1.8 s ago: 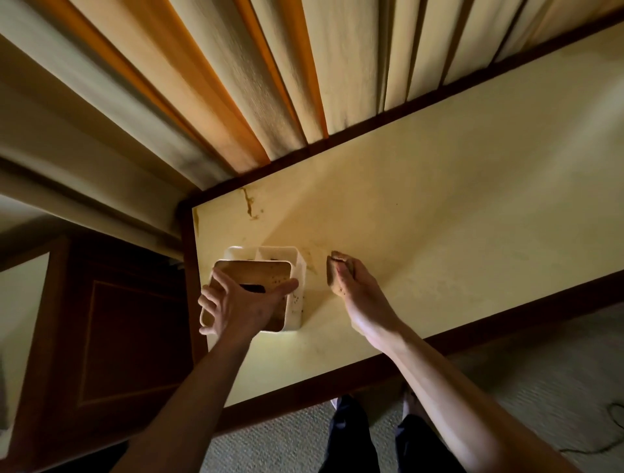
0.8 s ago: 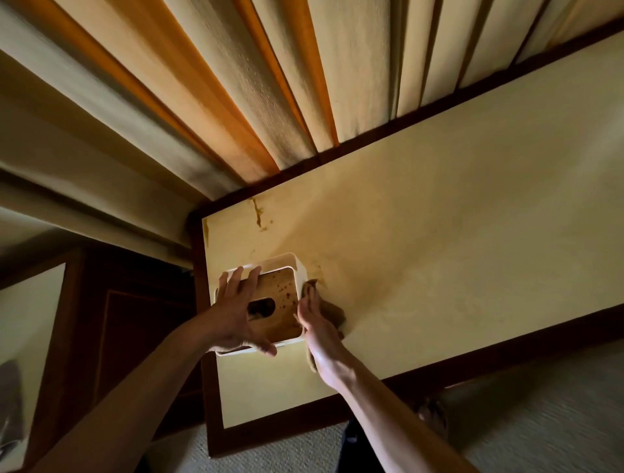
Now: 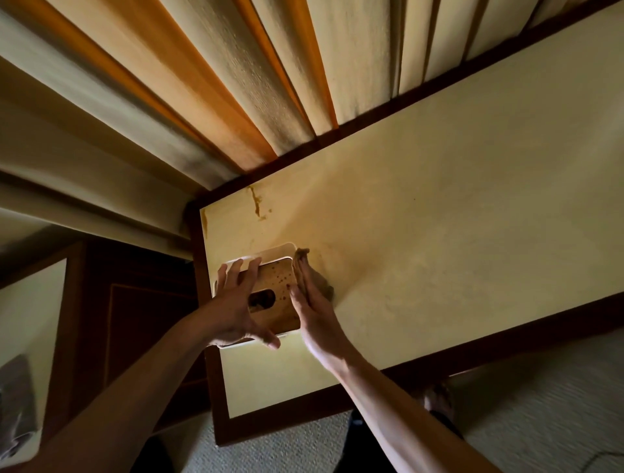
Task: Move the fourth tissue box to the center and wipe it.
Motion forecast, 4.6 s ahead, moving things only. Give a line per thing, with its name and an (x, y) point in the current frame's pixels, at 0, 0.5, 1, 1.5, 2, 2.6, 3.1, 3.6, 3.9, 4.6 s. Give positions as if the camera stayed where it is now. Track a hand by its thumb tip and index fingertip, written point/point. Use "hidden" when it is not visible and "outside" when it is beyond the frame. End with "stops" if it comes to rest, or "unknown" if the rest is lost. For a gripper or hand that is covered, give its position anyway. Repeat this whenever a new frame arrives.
brown wiping cloth: (314, 281) (324, 301) (312, 259) (317, 291) (322, 293) (305, 265) (323, 304) (317, 297) (327, 297) (316, 292)
left hand: (280, 344)/(258, 255) (280, 344)/(258, 255) (281, 344)/(258, 255) (281, 344)/(258, 254) (281, 344)/(259, 256) (283, 344)/(258, 256) (282, 345)/(259, 257) (275, 345)/(257, 252) (266, 343)/(250, 258) (293, 291)/(203, 274)
right hand: (291, 281)/(299, 249) (299, 281)/(307, 269) (279, 251)/(295, 228) (291, 294)/(303, 260) (293, 277)/(299, 261) (290, 270)/(284, 248) (299, 291)/(309, 265) (316, 278)/(305, 268) (328, 278)/(320, 273) (314, 272)/(304, 265)

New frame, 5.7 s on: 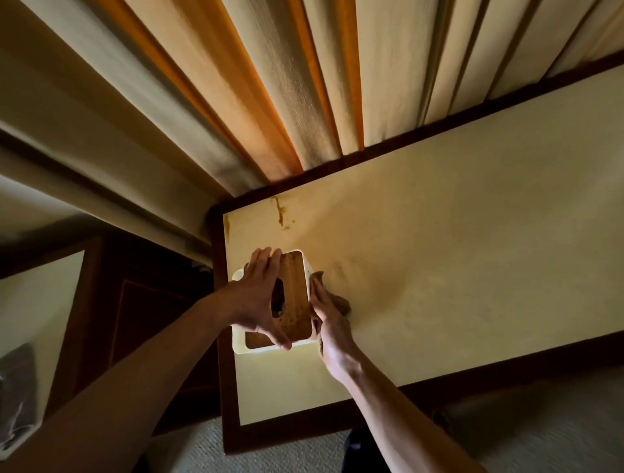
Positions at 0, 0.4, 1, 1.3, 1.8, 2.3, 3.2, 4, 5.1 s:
brown wiping cloth: (329, 303) (331, 303) (312, 274) (327, 313) (328, 297) (312, 281) (322, 282) (327, 314) (292, 263)
left hand: (291, 350)/(279, 249) (292, 349)/(280, 249) (294, 348)/(280, 249) (294, 349)/(280, 249) (293, 349)/(279, 249) (293, 348)/(279, 250) (294, 348)/(280, 250) (294, 349)/(280, 249) (283, 355)/(264, 260)
right hand: (308, 294)/(306, 279) (303, 286)/(311, 278) (299, 277)/(288, 263) (305, 314)/(315, 289) (300, 279)/(307, 277) (299, 285)/(290, 263) (295, 258)/(293, 262) (303, 302)/(302, 296) (286, 280)/(275, 258)

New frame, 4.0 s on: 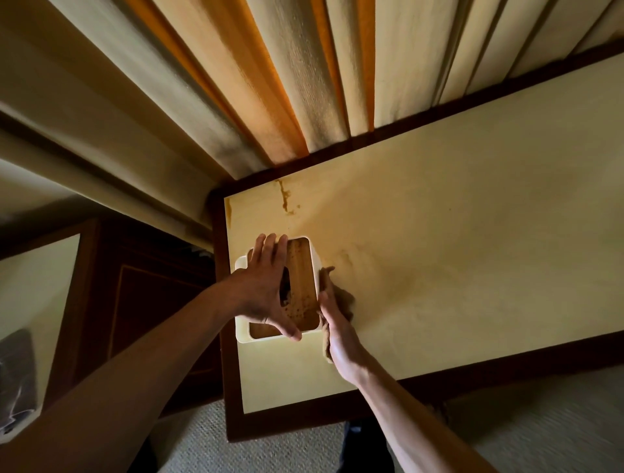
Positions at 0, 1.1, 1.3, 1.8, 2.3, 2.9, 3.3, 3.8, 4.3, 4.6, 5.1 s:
brown wiping cloth: (335, 304) (299, 250) (300, 253) (324, 320) (305, 270) (306, 274) (311, 305) (295, 251) (317, 311) (335, 314) (346, 254)
left hand: (300, 339)/(286, 235) (289, 345)/(269, 247) (289, 345)/(267, 246) (290, 346)/(266, 245) (288, 346)/(266, 246) (288, 346)/(266, 246) (288, 344)/(266, 245) (288, 344)/(264, 245) (290, 342)/(265, 244) (297, 335)/(257, 245) (322, 287)/(225, 283)
right hand: (311, 291)/(308, 285) (293, 268)/(281, 244) (298, 272)/(282, 243) (326, 347)/(306, 311) (303, 282)/(289, 252) (297, 297)/(287, 268) (302, 339)/(299, 302) (294, 271)/(285, 245) (308, 344)/(299, 312) (327, 281)/(313, 279) (352, 250)/(346, 248)

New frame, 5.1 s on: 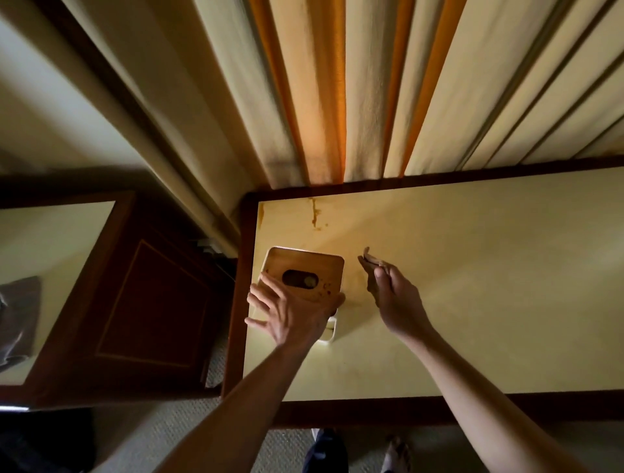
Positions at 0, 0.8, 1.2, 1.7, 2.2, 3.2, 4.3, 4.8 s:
white tissue box with wooden lid: (300, 293) (302, 293) (305, 291) (306, 291) (307, 290) (308, 290) (305, 284) (311, 284)
brown wiping cloth: (373, 271) (336, 263) (335, 267) (336, 299) (335, 261) (334, 262) (378, 272) (367, 270)
left hand: (346, 295)/(259, 273) (293, 315)/(294, 241) (297, 316)/(297, 245) (298, 315)/(297, 244) (298, 315)/(297, 243) (297, 314)/(297, 243) (319, 300)/(263, 253) (336, 289)/(269, 259)
right hand: (381, 269)/(373, 267) (324, 276)/(322, 253) (328, 283)/(325, 255) (331, 319)/(324, 285) (332, 273)/(325, 245) (330, 277)/(324, 249) (385, 260)/(372, 261) (376, 258)/(363, 255)

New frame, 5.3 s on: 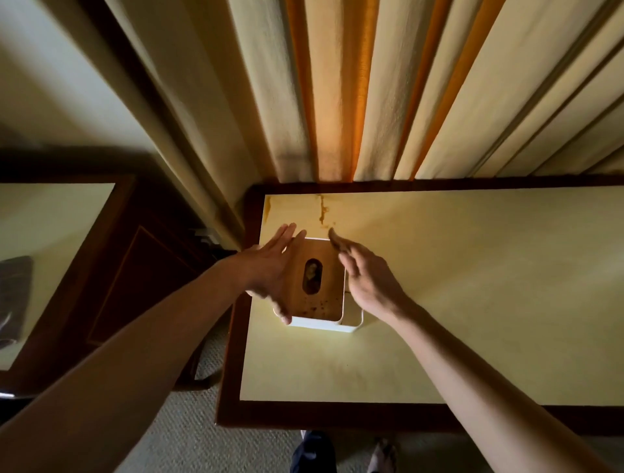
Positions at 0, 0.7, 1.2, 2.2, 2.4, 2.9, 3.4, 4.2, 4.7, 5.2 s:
brown wiping cloth: (341, 249) (341, 254) (346, 306) (345, 305) (341, 304) (350, 304) (339, 297) (355, 305) (427, 299) (425, 323)
left hand: (290, 322)/(305, 229) (296, 323)/(303, 233) (297, 323)/(306, 233) (299, 324)/(305, 235) (301, 324)/(305, 234) (300, 325)/(304, 234) (300, 325)/(305, 234) (300, 323)/(308, 235) (375, 322)/(361, 274) (365, 322)/(354, 326)
right hand: (343, 251)/(338, 241) (333, 266)/(326, 243) (333, 333)/(323, 294) (341, 333)/(326, 296) (335, 327)/(318, 292) (358, 362)/(338, 323) (346, 343)/(321, 305) (369, 314)/(360, 282) (442, 286)/(425, 273) (439, 305)/(417, 312)

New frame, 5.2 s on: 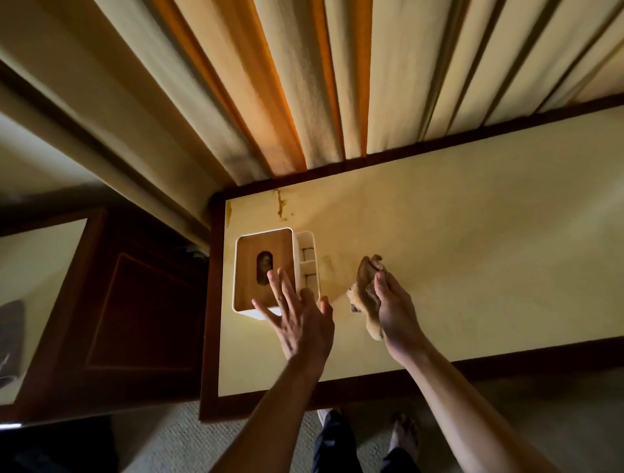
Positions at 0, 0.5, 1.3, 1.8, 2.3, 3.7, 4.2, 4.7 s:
white tissue box with wooden lid: (275, 272) (276, 278) (284, 293) stops
brown wiping cloth: (367, 294) (363, 292) (343, 298) (315, 304) (314, 281) (322, 293) stops
left hand: (324, 303)/(313, 309) (312, 301)/(305, 314) (271, 321)/(273, 311) (295, 257)/(283, 227) (296, 259)/(286, 231) (291, 259)/(283, 232) unknown
right hand: (378, 273)/(357, 284) (372, 274)/(355, 265) (354, 281)/(335, 283) (317, 286)/(302, 287) (306, 254)/(299, 254) (310, 269)/(310, 266) unknown

